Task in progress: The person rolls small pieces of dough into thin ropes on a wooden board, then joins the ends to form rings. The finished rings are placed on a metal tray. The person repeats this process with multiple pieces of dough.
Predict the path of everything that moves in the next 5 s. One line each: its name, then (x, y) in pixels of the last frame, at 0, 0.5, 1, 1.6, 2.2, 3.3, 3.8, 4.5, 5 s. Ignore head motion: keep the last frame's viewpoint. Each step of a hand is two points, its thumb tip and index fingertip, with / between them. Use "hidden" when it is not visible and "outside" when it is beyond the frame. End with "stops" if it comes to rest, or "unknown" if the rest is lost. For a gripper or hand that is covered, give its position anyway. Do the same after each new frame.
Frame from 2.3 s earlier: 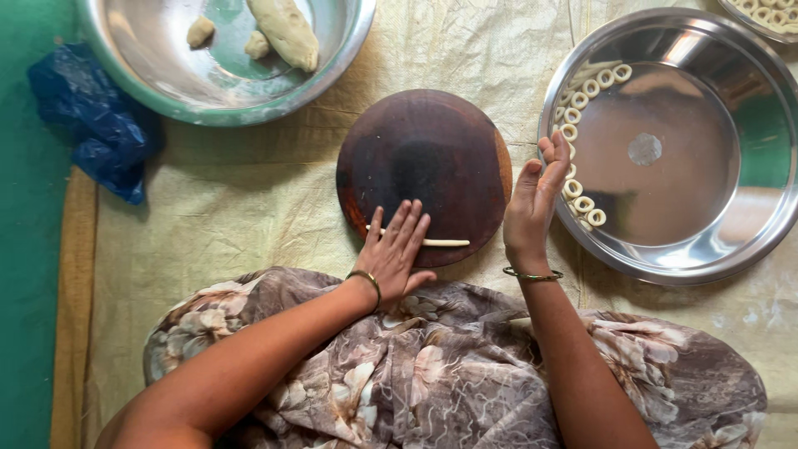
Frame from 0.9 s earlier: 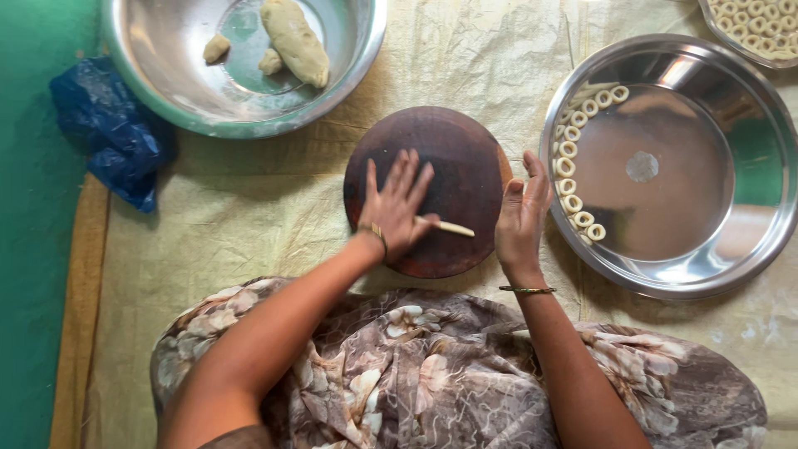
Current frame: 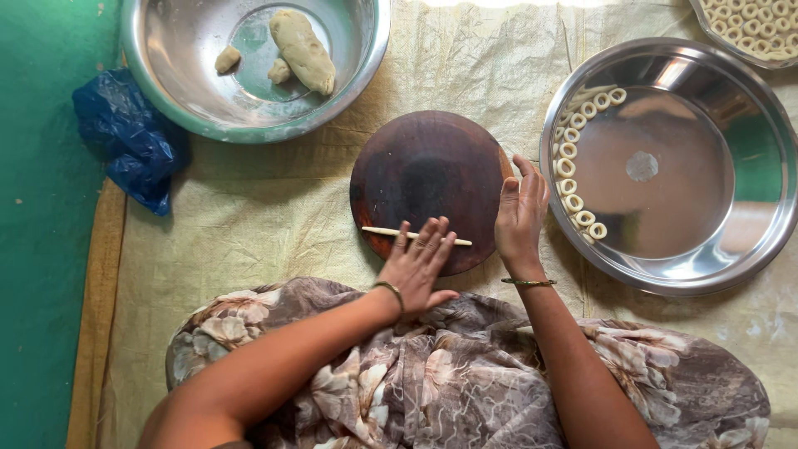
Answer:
thin dough rope: (416, 236) (414, 167) (415, 216) (428, 222) (407, 174) (422, 179) (428, 243) (419, 191) (422, 215)
left hand: (458, 288)/(448, 226) (470, 130)/(443, 78) (469, 246)/(458, 193) (486, 222)/(468, 181) (487, 140)/(462, 83) (452, 138)/(421, 88) (467, 279)/(449, 221) (439, 188)/(422, 140) (439, 249)/(420, 198)
right hand: (510, 180)/(515, 159) (516, 173)/(518, 148) (520, 173)/(526, 148) (532, 177)/(538, 152) (526, 173)/(534, 149) (532, 181)/(538, 159) (521, 184)/(524, 163) (518, 185)/(522, 165) (505, 185)/(515, 164)

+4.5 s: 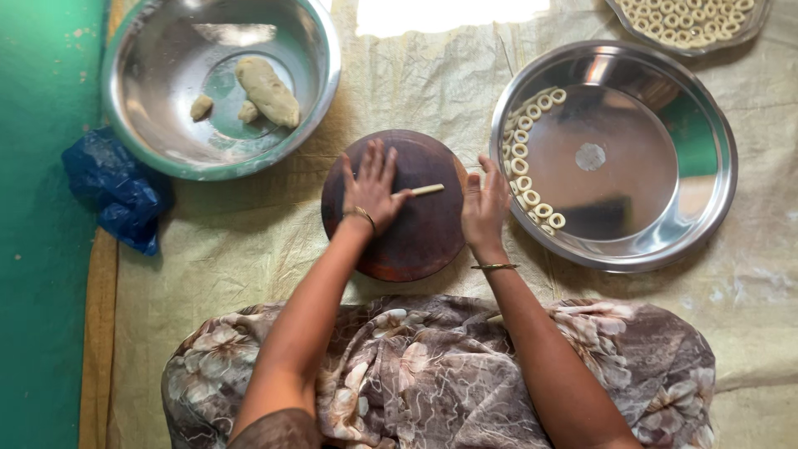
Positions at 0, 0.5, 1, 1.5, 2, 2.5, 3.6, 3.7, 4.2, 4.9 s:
thin dough rope: (394, 196) (398, 217) (385, 188) (396, 216) (389, 221) (380, 199) (385, 195) (384, 198) (391, 230) (387, 200)
left hand: (411, 191)/(390, 150) (418, 247)/(395, 203) (390, 169)/(370, 132) (410, 239)/(392, 193) (436, 266)/(410, 219) (427, 207)/(394, 167) (388, 208)/(349, 177) (389, 213)/(352, 180) (411, 287)/(383, 240) (411, 220)/(382, 176)

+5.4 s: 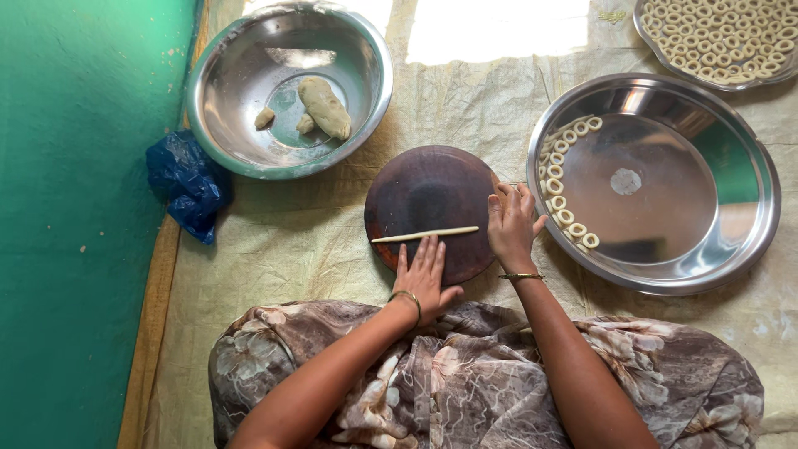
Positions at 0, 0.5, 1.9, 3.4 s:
thin dough rope: (425, 234) (419, 209) (417, 239) (420, 215)
left hand: (461, 286)/(440, 239) (457, 217)/(428, 181) (471, 283)/(444, 235) (431, 234)/(405, 198)
right hand: (493, 196)/(500, 187) (491, 197)/(505, 182) (499, 195)/(536, 176) (486, 200)/(501, 184)

